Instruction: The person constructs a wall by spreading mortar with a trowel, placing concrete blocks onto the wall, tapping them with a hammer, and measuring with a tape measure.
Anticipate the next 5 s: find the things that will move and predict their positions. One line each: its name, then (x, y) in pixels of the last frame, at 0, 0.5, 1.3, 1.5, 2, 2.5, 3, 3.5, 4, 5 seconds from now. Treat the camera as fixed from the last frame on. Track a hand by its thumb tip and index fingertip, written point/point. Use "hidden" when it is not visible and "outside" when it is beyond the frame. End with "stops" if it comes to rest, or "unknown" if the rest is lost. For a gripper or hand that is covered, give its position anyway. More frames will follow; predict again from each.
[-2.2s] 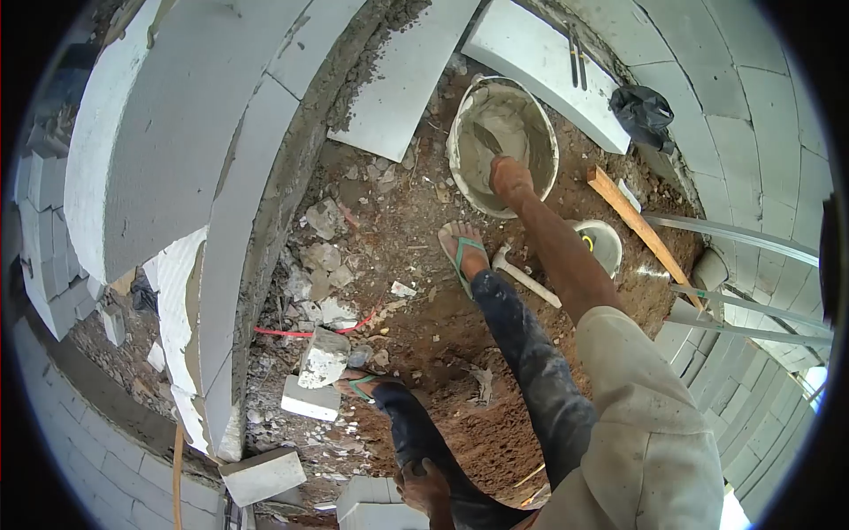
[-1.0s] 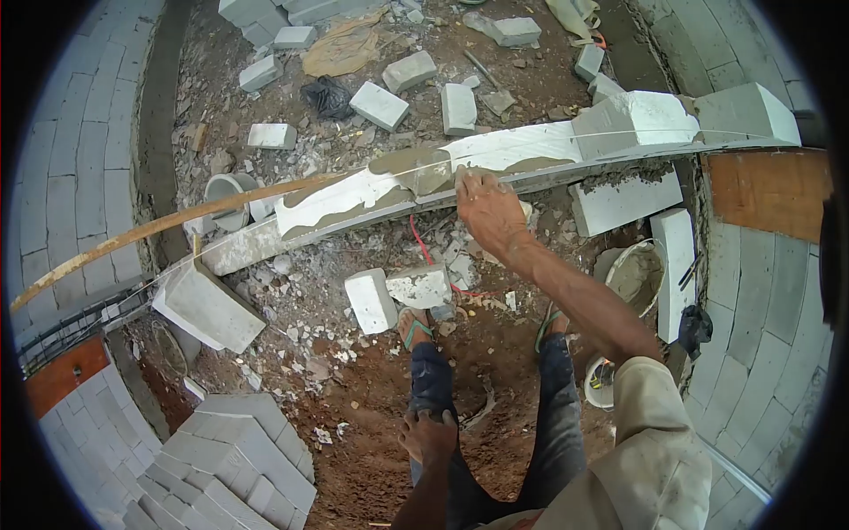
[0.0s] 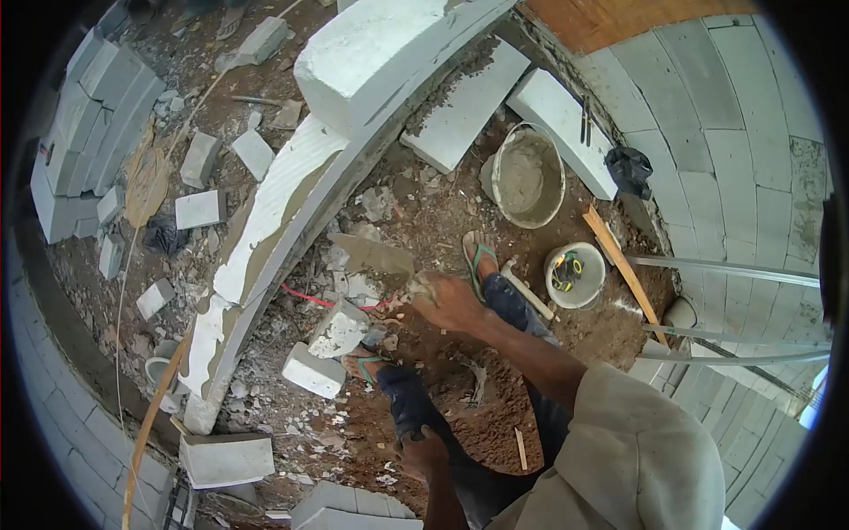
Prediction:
mortar trowel with wooden handle: (391, 262) (517, 175) (382, 191) (351, 153) (279, 304) (525, 195) (521, 216) (449, 199) (352, 166) (403, 178)
left hand: (426, 429)/(410, 436) (443, 417)/(426, 420) (431, 425)/(414, 431) (427, 430)/(411, 435) (423, 429)/(407, 436) (438, 415)/(420, 418) (449, 407)/(430, 411) (434, 413)/(413, 418) (426, 424)/(407, 430) (430, 421)/(411, 429)
right hand: (417, 299)/(422, 280) (524, 185)/(528, 191) (430, 238)/(425, 210) (382, 201)/(379, 161) (331, 333)/(324, 309) (542, 209)/(543, 208) (540, 217)/(539, 219) (479, 213)/(483, 197) (352, 181)/(358, 191) (417, 171)/(422, 193)

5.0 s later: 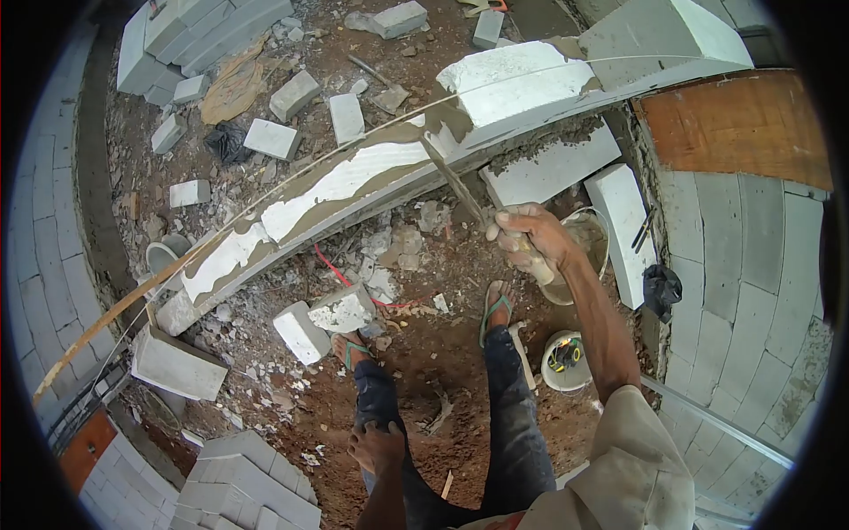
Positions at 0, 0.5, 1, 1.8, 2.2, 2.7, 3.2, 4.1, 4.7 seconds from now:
mortar trowel with wooden handle: (475, 209) (467, 211) (476, 195) (559, 292) stops
long white concrete block: (550, 167) (550, 167) (550, 167) (550, 167) (550, 167) (550, 167) (554, 163) (564, 148) (565, 148)
left hand: (391, 427)/(370, 426) (394, 427)/(373, 426) (396, 429)/(375, 427) (435, 407)/(414, 401) (520, 364)/(499, 332) (514, 309)/(499, 288) (523, 290)/(508, 274) (526, 267)/(522, 231) (529, 193)/(524, 147)
right hand: (500, 215)/(494, 235) (487, 217)/(483, 238) (510, 201)/(505, 221) (560, 367)/(567, 359) (613, 355)/(601, 363) (573, 175)/(565, 189) (575, 166)/(565, 171) (570, 146)/(581, 163) (589, 148)/(586, 127)

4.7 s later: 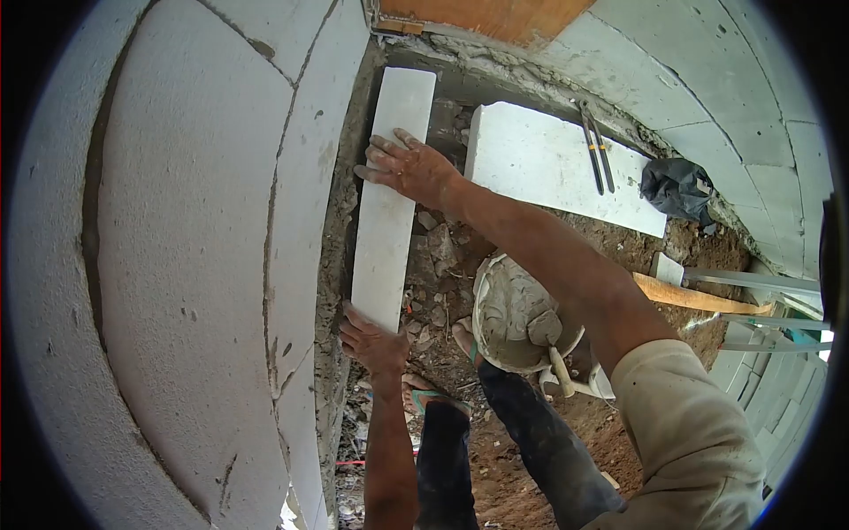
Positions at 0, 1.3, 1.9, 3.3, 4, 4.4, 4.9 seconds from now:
long white concrete block: (389, 201) outside hidden outside outside stops
right hand: (403, 184)/(364, 169) outside unknown

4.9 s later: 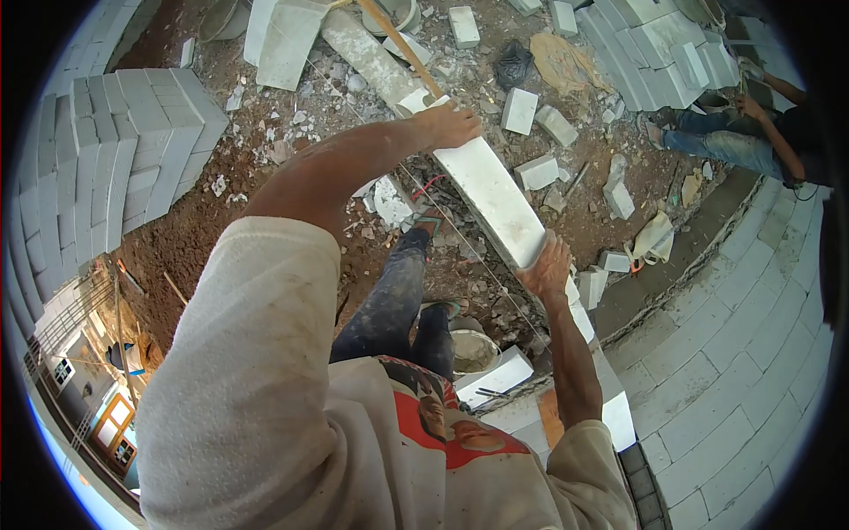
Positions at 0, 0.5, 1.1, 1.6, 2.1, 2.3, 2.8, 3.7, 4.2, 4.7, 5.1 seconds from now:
long white concrete block: (488, 189) (501, 203) stops
claw hammer with wooden handle: hidden hidden hidden (382, 329) (382, 329) (381, 320) (409, 354) (660, 389) (601, 297) (596, 299) (591, 285)
left hand: (435, 139)/(472, 128) (568, 100)/(575, 87) (432, 380)/(428, 337) (385, 368)/(403, 340) (390, 334)/(417, 315) (389, 330)/(412, 311) (401, 340)/(420, 323) (532, 262)/(563, 253) (536, 267)/(561, 256) stops
right hand: (522, 271)/(552, 229) (601, 293)/(603, 280) (446, 427)/(431, 419) (414, 392)/(403, 380) (391, 336)/(395, 340) (373, 327)/(380, 329) (409, 352)/(406, 351) (644, 408)/(662, 396) (597, 300)/(595, 294) (590, 302)/(593, 296) (591, 296)/(593, 283)

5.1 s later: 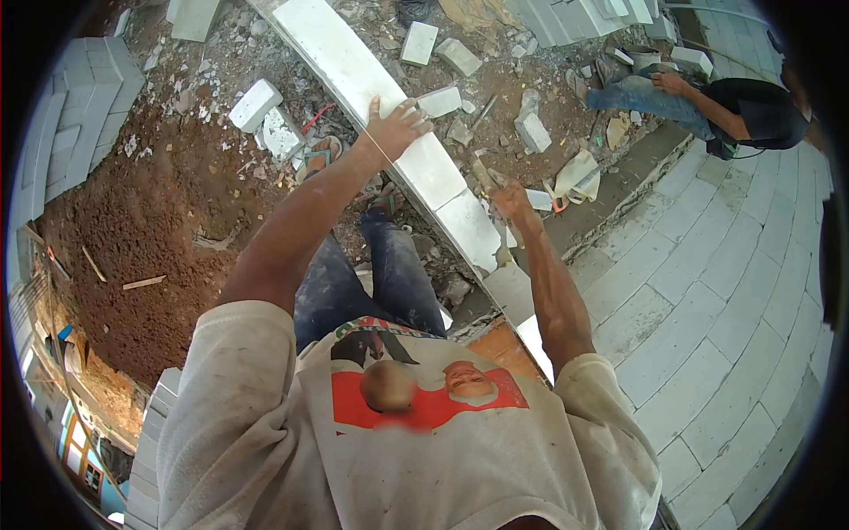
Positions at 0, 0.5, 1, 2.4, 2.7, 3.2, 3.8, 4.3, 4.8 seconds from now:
claw hammer with wooden handle: (490, 183) (488, 164) (458, 89) outside outside outside (414, 270) (435, 217) (430, 210)
left hand: (404, 136)/(429, 124) (394, 142)/(428, 120) (353, 83)/(361, 36) (343, 55)/(352, 36) (344, 56)/(351, 36) (349, 82)/(360, 43) (378, 128)/(403, 86) stops
right hand: (489, 193)/(492, 182) (484, 173)/(490, 162) (453, 96)/(458, 101) outside outside outside (398, 283)/(409, 282) (422, 233)/(434, 233) (416, 233)/(424, 230)

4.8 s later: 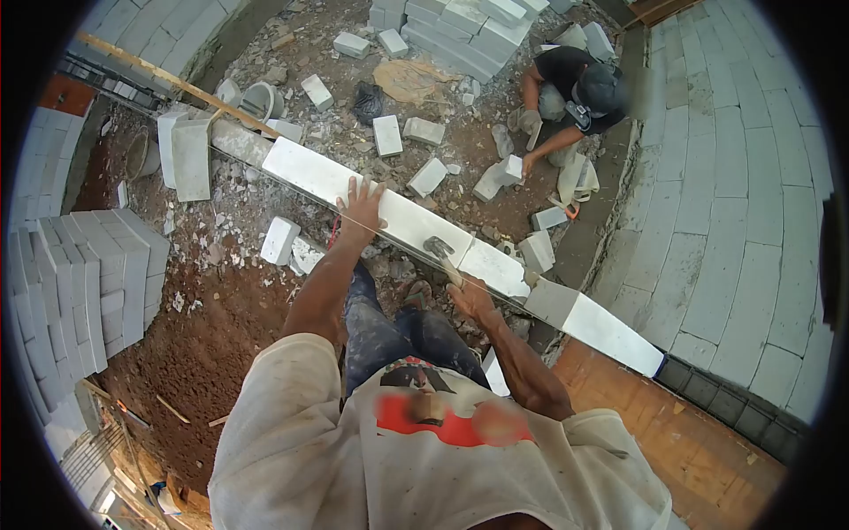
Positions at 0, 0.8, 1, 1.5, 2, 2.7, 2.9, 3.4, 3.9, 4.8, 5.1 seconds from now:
claw hammer with wooden handle: (450, 268) (489, 359) (534, 382) (617, 348) (613, 347) (613, 347) (613, 347) (606, 348) (486, 389) (409, 286) (409, 287)
left hand: (383, 227)/(384, 186) (381, 225)/(386, 184) (381, 225)/(387, 185) (350, 313)/(341, 286) (355, 313)/(353, 327) (320, 330)/(319, 318) (335, 295)/(336, 270) (394, 258)/(420, 220) (404, 245)/(432, 200) (404, 231)/(428, 199) (403, 226)/(429, 199)
right hand: (447, 289)/(453, 285) (484, 373)/(491, 364) (525, 402)/(536, 394) (613, 359)/(627, 347) (561, 392)/(562, 386) (576, 408)/(593, 405) (626, 372)/(635, 362) (602, 360)/(617, 356) (475, 389)/(470, 390) (429, 278)/(423, 274) (428, 275)/(424, 272)

